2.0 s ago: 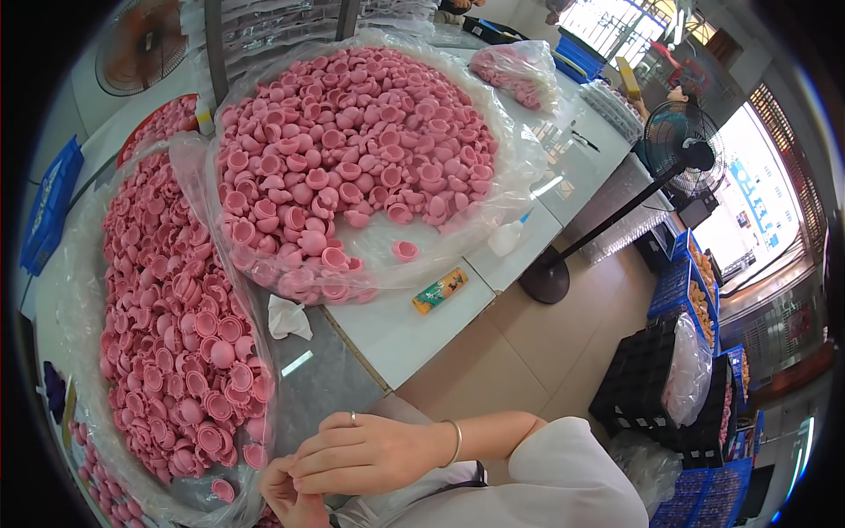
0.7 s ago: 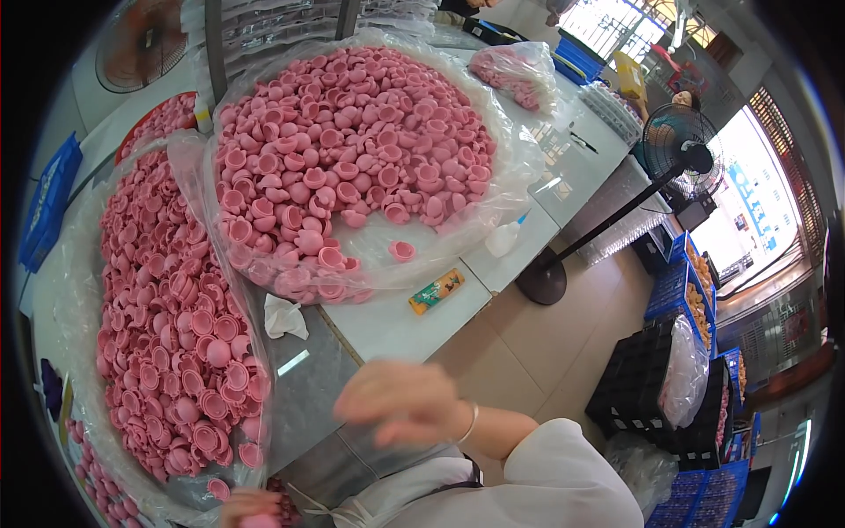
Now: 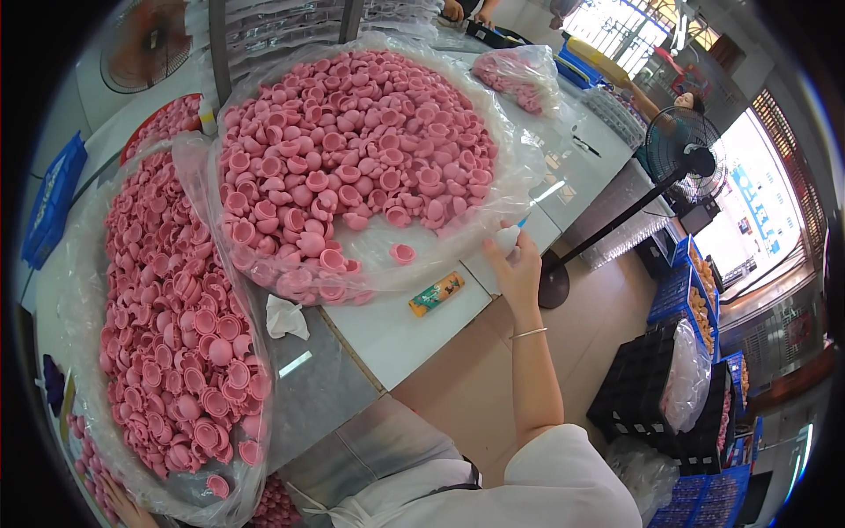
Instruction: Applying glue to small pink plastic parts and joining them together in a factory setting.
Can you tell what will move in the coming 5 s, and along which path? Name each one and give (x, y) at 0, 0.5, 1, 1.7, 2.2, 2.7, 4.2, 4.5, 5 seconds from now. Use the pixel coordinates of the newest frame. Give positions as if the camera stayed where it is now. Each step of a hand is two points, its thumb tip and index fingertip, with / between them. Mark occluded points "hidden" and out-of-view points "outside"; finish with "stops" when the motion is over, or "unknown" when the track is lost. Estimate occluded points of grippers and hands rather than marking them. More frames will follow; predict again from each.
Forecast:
white glue bottle with blue nozzle: (507, 240) (465, 276) (393, 346) (380, 374) (360, 412) (339, 473) (368, 415) (363, 450) (361, 454)
pink rimmed half shell: hidden hidden hidden (185, 482) (209, 523) (310, 489) (303, 459) (307, 455) (309, 452)
left hand: (130, 488)/(105, 471) (173, 469)/(137, 436) (184, 466)/(167, 451) (188, 472)/(183, 457) (188, 500)/(188, 491) (298, 480)/(297, 475) (313, 483)/(284, 442) (317, 476)/(288, 438) (320, 475)/(292, 439)
right hand: (493, 242)/(510, 230) (459, 284)/(456, 250) (383, 360)/(368, 322) (373, 393)/(353, 357) (358, 430)/(330, 400) (357, 494)/(316, 474) (362, 431)/(353, 386) (387, 489)/(340, 426) (372, 496)/(332, 437)

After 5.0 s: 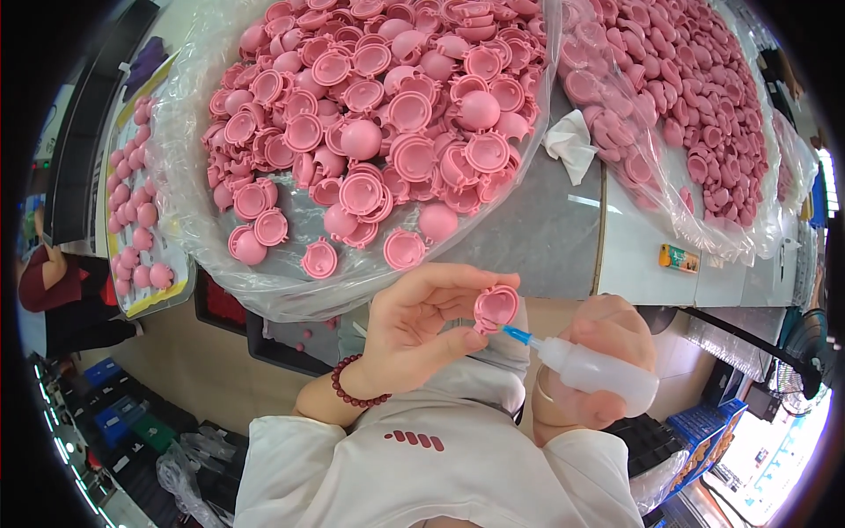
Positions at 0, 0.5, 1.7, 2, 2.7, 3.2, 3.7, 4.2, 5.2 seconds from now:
white glue bottle with blue nozzle: (595, 372) (600, 362) (723, 273) stops
pink rimmed half shell: (496, 308) (495, 314) (490, 324) (511, 346) (491, 328) (498, 315) (492, 303) (437, 290) (445, 344)
pink domed half shell: hidden hidden hidden (676, 132) (554, 250) (516, 316) (498, 310) (440, 297) (448, 349)
left hand: (485, 344)/(484, 276) (486, 352)/(484, 284) (478, 364)/(471, 291) (499, 383)/(502, 324) (481, 365)/(478, 299) (489, 338)/(495, 291) (484, 339)/(482, 280) (412, 287)/(415, 245) (388, 336)/(382, 287)
right hand: (590, 438)/(574, 326) (609, 442)/(585, 312) (737, 281)/(756, 298) (680, 152)/(689, 131) (569, 267)/(574, 228) (517, 330)/(528, 292) (497, 343)/(504, 322) (480, 353)/(495, 333) (491, 434)/(479, 370)

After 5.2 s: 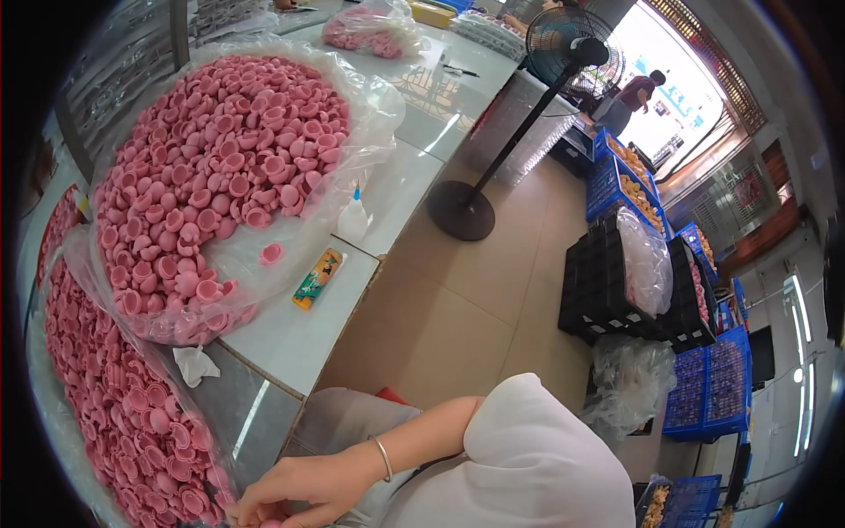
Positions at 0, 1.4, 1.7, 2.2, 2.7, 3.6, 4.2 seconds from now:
white glue bottle with blue nozzle: (353, 219) (393, 186) (328, 279) (277, 464) (283, 476) (288, 479) (279, 493)
pink rimmed half shell: outside outside outside (288, 510) (281, 495) (280, 478) (283, 481)
right hand: outside/(267, 527) (363, 190)/(381, 179) (297, 292)/(291, 257) (257, 487)/(252, 459) (278, 490)/(260, 469) (326, 516)/(264, 460) (306, 524)/(263, 473)

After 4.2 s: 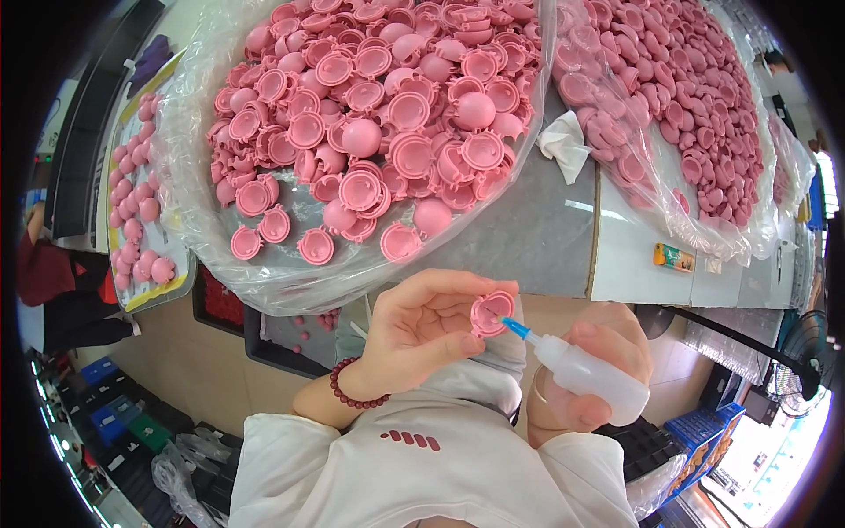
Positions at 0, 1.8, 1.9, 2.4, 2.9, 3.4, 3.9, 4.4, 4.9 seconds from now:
white glue bottle with blue nozzle: (590, 378) (721, 273) stops
pink rimmed half shell: (492, 314) (431, 306) (441, 313) (450, 302) (429, 311) (486, 302) (502, 306) (503, 306) (477, 329)
pink domed half shell: hidden hidden (703, 153) (648, 185) (553, 237) (514, 307) (508, 300) (502, 310) (467, 330)
left hand: (483, 349)/(481, 281) (425, 344)/(426, 279) (436, 359)/(437, 288) (445, 344)/(444, 277) (433, 350)/(429, 285) (473, 325)/(479, 266) (486, 321)/(497, 267) (502, 346)/(500, 269) (459, 372)/(485, 298)
right hand: (567, 429)/(574, 329) (697, 181)/(712, 163) (686, 164)/(691, 151) (578, 228)/(576, 210) (544, 264)/(556, 249) (513, 311)/(536, 279) (501, 312)/(520, 287) (515, 318)/(528, 318) (727, 273)/(738, 275)

